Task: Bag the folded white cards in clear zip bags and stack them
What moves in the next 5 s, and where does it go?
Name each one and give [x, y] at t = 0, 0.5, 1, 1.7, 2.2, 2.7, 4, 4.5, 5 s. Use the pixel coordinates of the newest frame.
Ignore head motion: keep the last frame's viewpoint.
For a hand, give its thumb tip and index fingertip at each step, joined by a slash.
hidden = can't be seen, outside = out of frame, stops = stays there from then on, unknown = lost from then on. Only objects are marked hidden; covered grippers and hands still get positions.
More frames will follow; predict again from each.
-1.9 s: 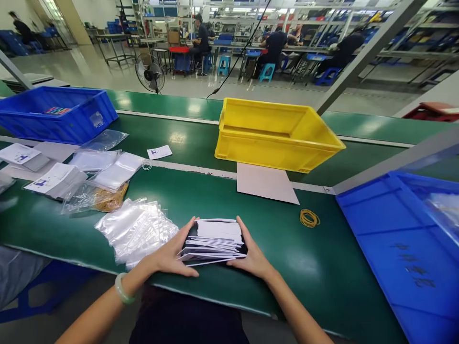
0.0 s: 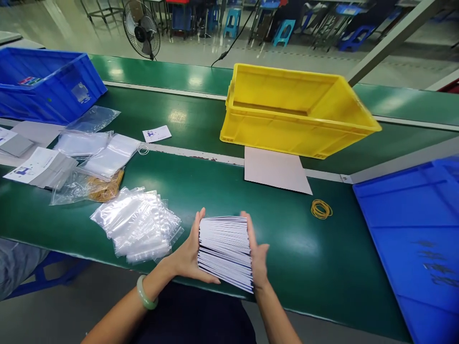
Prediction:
left hand: [217, 289]/[196, 213] [218, 270]/[194, 211] [214, 294]/[196, 211] unknown
right hand: [280, 242]/[255, 212] [285, 240]/[258, 207] [274, 331]/[258, 288] [260, 323]/[252, 295] [250, 294]/[244, 292] [251, 291]/[248, 293] [275, 192]/[270, 198] [252, 209]/[246, 193] [265, 264]/[250, 226]

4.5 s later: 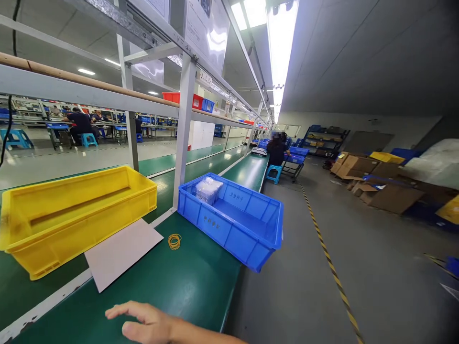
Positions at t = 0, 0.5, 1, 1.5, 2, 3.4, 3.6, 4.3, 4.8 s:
right hand: outside/[103, 326] outside outside outside outside outside outside outside outside

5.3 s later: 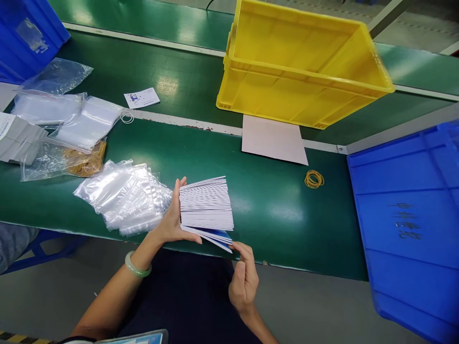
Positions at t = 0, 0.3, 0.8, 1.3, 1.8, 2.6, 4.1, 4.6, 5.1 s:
right hand: [240, 261]/[231, 243] [243, 253]/[235, 231] [243, 249]/[236, 228] [242, 247]/[235, 229] [241, 244]/[235, 225] [240, 244]/[233, 225] [239, 236]/[232, 217] [239, 233]/[230, 216] [241, 229]/[229, 217]

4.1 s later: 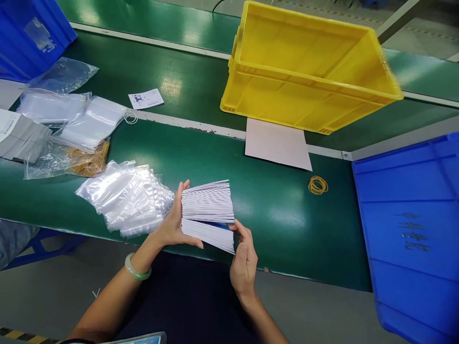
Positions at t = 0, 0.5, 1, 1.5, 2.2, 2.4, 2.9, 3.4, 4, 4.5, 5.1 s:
right hand: [241, 242]/[234, 222] [241, 238]/[232, 221] [243, 234]/[231, 221] [243, 233]/[231, 218] [246, 232]/[232, 216] [245, 230]/[233, 211] [244, 234]/[234, 211] [243, 232]/[231, 214] [243, 233]/[233, 209] [245, 227]/[232, 206] [245, 224]/[232, 212]

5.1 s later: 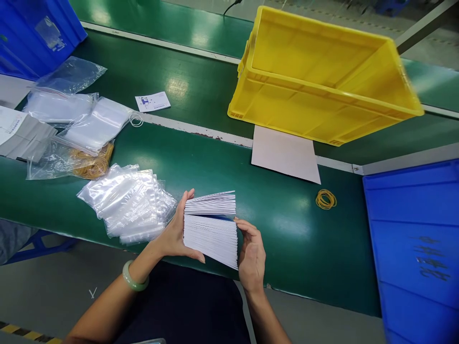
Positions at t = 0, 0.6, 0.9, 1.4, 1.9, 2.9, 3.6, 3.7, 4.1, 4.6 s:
stack of folded white cards: [211, 227] [211, 227] [211, 228] [211, 228] [210, 228] [210, 230] [219, 177] [219, 175] [220, 194] [226, 179]
right hand: [250, 240]/[236, 225] [248, 237]/[234, 221] [247, 233]/[236, 212] [246, 229]/[236, 209] [246, 227]/[235, 208] [245, 222]/[236, 204] [220, 198]/[221, 160] [222, 190]/[222, 155] [219, 221]/[220, 181] [225, 225]/[236, 211]

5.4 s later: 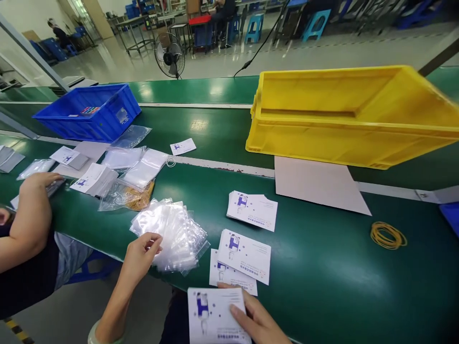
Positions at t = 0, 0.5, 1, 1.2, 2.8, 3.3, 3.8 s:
folded white card: [217, 316] [222, 292] [238, 280] [237, 281] hidden [245, 302] [248, 298]
clear zip bag: [164, 234] [158, 228] [217, 236] [221, 236] [240, 281] [244, 300] [246, 298]
left hand: [162, 237]/[160, 241] [170, 248]/[169, 252] [228, 285]/[222, 297] [226, 280]/[221, 294] [231, 282]/[230, 301] [239, 292]/[235, 305] [239, 297]/[238, 310]
right hand: [236, 300]/[222, 285] [231, 279]/[220, 264] [235, 280]/[229, 284] [236, 278]/[231, 289] unknown

